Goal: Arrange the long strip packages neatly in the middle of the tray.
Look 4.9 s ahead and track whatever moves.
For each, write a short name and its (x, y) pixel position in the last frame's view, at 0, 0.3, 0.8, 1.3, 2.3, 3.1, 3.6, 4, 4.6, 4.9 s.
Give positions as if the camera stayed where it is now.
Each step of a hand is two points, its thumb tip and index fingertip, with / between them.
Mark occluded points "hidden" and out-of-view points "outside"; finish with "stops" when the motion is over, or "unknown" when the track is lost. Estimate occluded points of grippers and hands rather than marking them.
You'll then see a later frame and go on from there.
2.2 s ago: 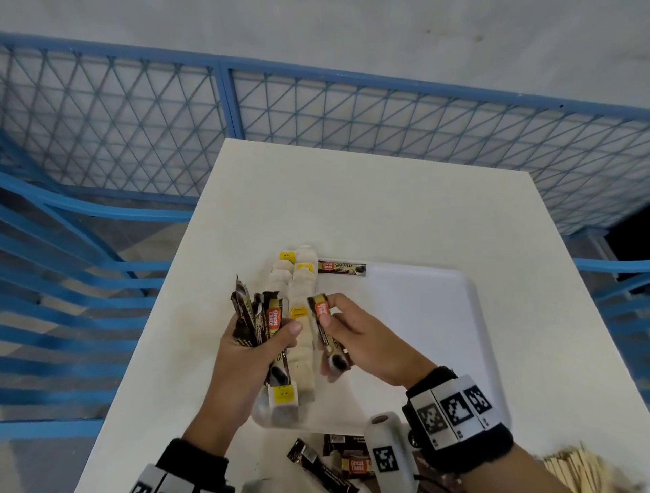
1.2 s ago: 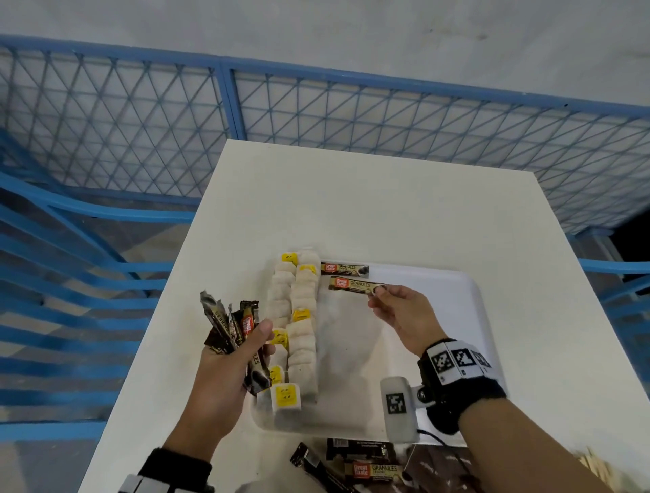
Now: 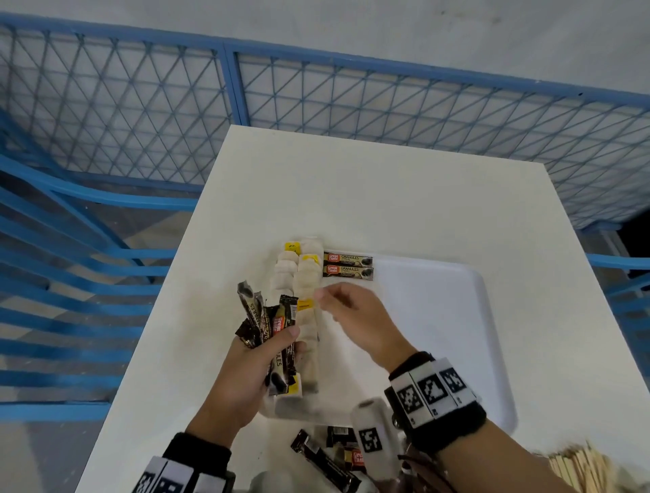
bunch of black-and-gold stick packets: (268, 330) (279, 333) (260, 325) (288, 338) (240, 331) (249, 338) (260, 330) (263, 336) (247, 343) (247, 347)
black-and-gold stick packet: hidden (308, 336) (330, 327) (334, 321) (360, 284) (347, 281) stops
black-and-gold stick packet: hidden hidden hidden hidden hidden hidden (282, 334) (291, 330) (359, 297) (348, 294)
left hand: (297, 329)/(299, 316) (306, 332)/(306, 309) (294, 328)/(288, 309) (322, 350)/(315, 329) (270, 320)/(269, 320) (278, 326)/(278, 321) (291, 315)/(288, 310) (297, 321)/(297, 315) (275, 327)/(276, 327) (275, 331)/(275, 328)
right hand: (316, 289)/(315, 295) (312, 311)/(308, 307) (347, 342)/(342, 325) (336, 315)/(335, 302) (378, 287)/(381, 284) (363, 278)/(381, 273) (288, 370)/(305, 351) (314, 341)/(316, 342) (379, 300)/(379, 301) (369, 295)/(372, 300)

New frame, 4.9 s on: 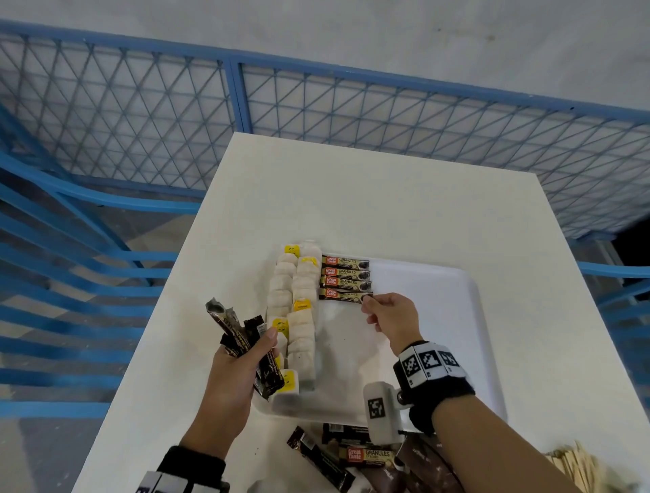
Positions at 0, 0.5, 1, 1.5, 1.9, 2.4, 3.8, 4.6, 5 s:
bunch of black-and-gold stick packets: (247, 344) (246, 344) (244, 344) (253, 333) (241, 340) (239, 340) (281, 347) (269, 345) (292, 369)
black-and-gold stick packet: hidden hidden hidden (283, 337) (308, 336) (325, 324) (343, 307) stops
black-and-gold stick packet: hidden hidden hidden hidden hidden hidden hidden (317, 342) (335, 343)
left hand: (274, 329)/(274, 326) (273, 330)/(273, 324) (270, 329)/(271, 323) (286, 323)/(289, 317) (269, 322)/(276, 326) (273, 330)/(270, 331) (302, 335)/(307, 333) (297, 339)/(293, 339) (327, 374)/(321, 362)
right hand: (366, 297)/(368, 302) (363, 292)/(362, 292) (348, 309)/(329, 283) (285, 351)/(297, 355) (324, 341)/(315, 326) (345, 331)/(336, 324) (315, 337)/(324, 342) (345, 343)/(333, 343) (340, 338)/(331, 336)

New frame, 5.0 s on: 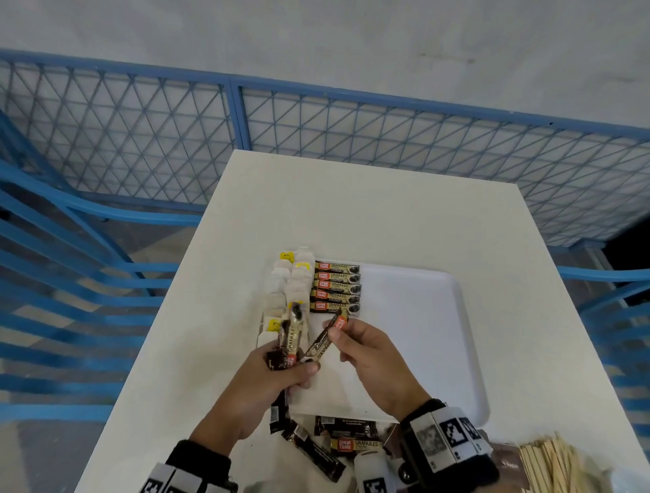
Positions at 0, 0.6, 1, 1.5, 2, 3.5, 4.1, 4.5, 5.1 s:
bunch of black-and-gold stick packets: (285, 361) (264, 341) (238, 343) (234, 351) (253, 354) (239, 393) (251, 381) (264, 362) (253, 364)
black-and-gold stick packet: (325, 337) (318, 352) (339, 324) (334, 320) stops
left hand: (317, 365)/(312, 355) (289, 344)/(285, 336) (256, 323)/(260, 331) (244, 333)/(250, 335) (264, 336)/(271, 329) (263, 355)/(264, 368) (264, 384)/(272, 349) (275, 356)/(274, 336) (277, 351)/(284, 345)
right hand: (329, 332)/(321, 331) (322, 357)/(320, 348) (354, 328)/(355, 326) (344, 316)/(355, 320) (343, 313)/(357, 317) (356, 337)/(360, 335) (350, 329)/(363, 329) (303, 359)/(303, 376) (317, 370)/(309, 368)

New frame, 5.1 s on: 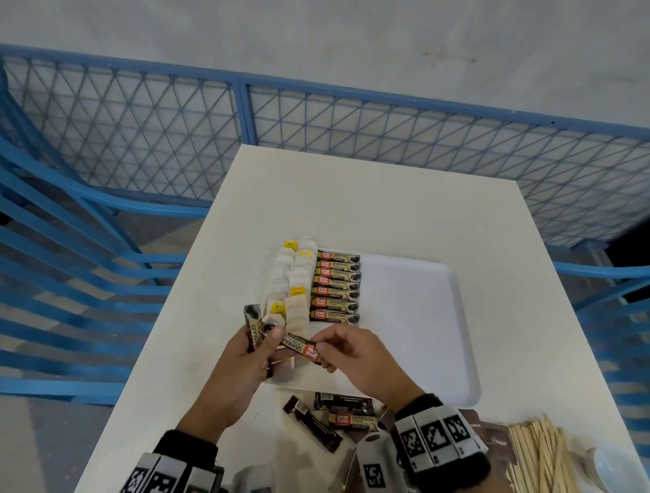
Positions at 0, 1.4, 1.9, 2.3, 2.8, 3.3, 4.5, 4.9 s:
black-and-gold stick packet: (298, 345) (317, 344) (341, 327) (335, 327) stops
black-and-gold stick packet: hidden (271, 328) (272, 336) (271, 359) (289, 348) (311, 350) (334, 337) (334, 340)
left hand: (280, 327)/(287, 321) (297, 332)/(300, 333) (284, 341)/(283, 344) (282, 350)/(281, 362) (299, 353)/(297, 335) (298, 351)/(307, 340) (297, 414)/(307, 411) (313, 419)/(319, 401)
right hand: (317, 345)/(309, 343) (320, 353)/(313, 355) (360, 330)/(353, 332) (354, 327)/(356, 332) (340, 316)/(344, 320) (331, 349)/(330, 348) (353, 334)/(360, 336) (357, 366)/(363, 369)

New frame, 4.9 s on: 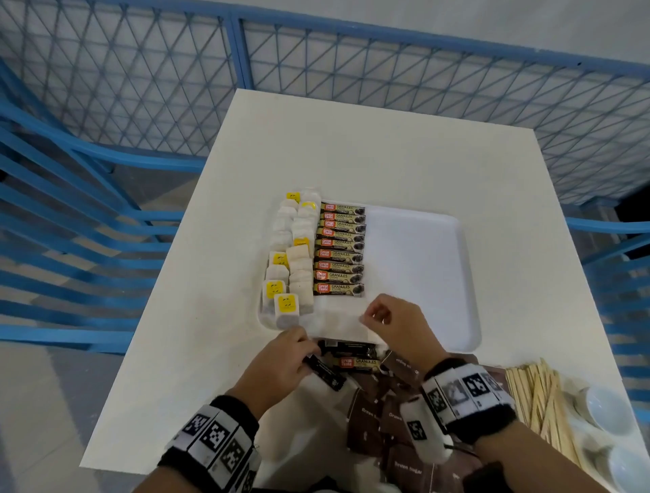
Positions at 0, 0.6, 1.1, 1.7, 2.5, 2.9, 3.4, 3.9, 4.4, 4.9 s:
black-and-gold stick packet: (346, 349) (359, 352) (402, 339) (363, 328) (337, 317) (350, 308) (340, 302) stops
black-and-gold stick packet: (357, 364) hidden hidden hidden hidden hidden hidden (294, 313) (300, 316) (322, 316)
black-and-gold stick packet: (322, 369) (318, 345) (333, 362) (297, 327) (274, 313) (271, 314) (272, 315) (278, 303) (266, 310) (266, 304)
left hand: (318, 362)/(324, 346) (310, 354)/(318, 344) (324, 359)/(328, 349) (302, 329)/(308, 335) (304, 321)/(287, 324) (288, 319)/(292, 319) (288, 314)/(294, 305) (307, 318)/(303, 312) (303, 324)/(308, 304) (301, 319)/(301, 312)
right hand: (361, 314)/(367, 316) (361, 355)/(356, 352) (403, 343)/(396, 338) (370, 328)/(363, 323) (361, 319)/(354, 307) (373, 313)/(373, 308) (360, 300)/(372, 295) (351, 290)/(363, 287) (313, 320)/(307, 321) (343, 309)/(338, 308)

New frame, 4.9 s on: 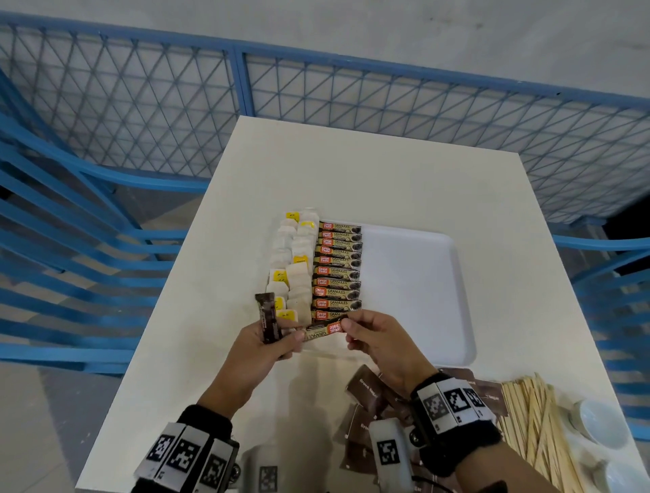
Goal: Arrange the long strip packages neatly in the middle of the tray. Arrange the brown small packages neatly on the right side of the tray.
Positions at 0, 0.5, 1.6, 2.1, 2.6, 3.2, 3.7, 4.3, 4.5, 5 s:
black-and-gold stick packet: (321, 330) (322, 364) (337, 328) stops
black-and-gold stick packet: (268, 318) (284, 316) (289, 329) (312, 333) (333, 342) stops
bunch of brown sugar sachets: hidden hidden hidden hidden (366, 386) (366, 386) (376, 390) (417, 396) (418, 392) (405, 375)
bunch of brown sugar sachets: hidden hidden hidden hidden hidden hidden (421, 388) (455, 412) (453, 406) (446, 394)
left hand: (301, 333)/(301, 326) (313, 335)/(316, 329) (286, 333)/(290, 327) (311, 337)/(308, 327) (314, 343)/(318, 329) (309, 330)/(313, 329) (366, 379)/(372, 378) (413, 404)/(430, 366) (409, 395)/(429, 368) (401, 383)/(409, 367)
right hand: (342, 323)/(337, 322) (316, 326)/(325, 316) (352, 326)/(364, 321) (348, 306)/(338, 310) (347, 343)/(347, 336) (346, 341)/(354, 335) (420, 391)/(419, 388) (453, 432)/(443, 379) (452, 417)/(439, 384) (453, 393)/(438, 379)

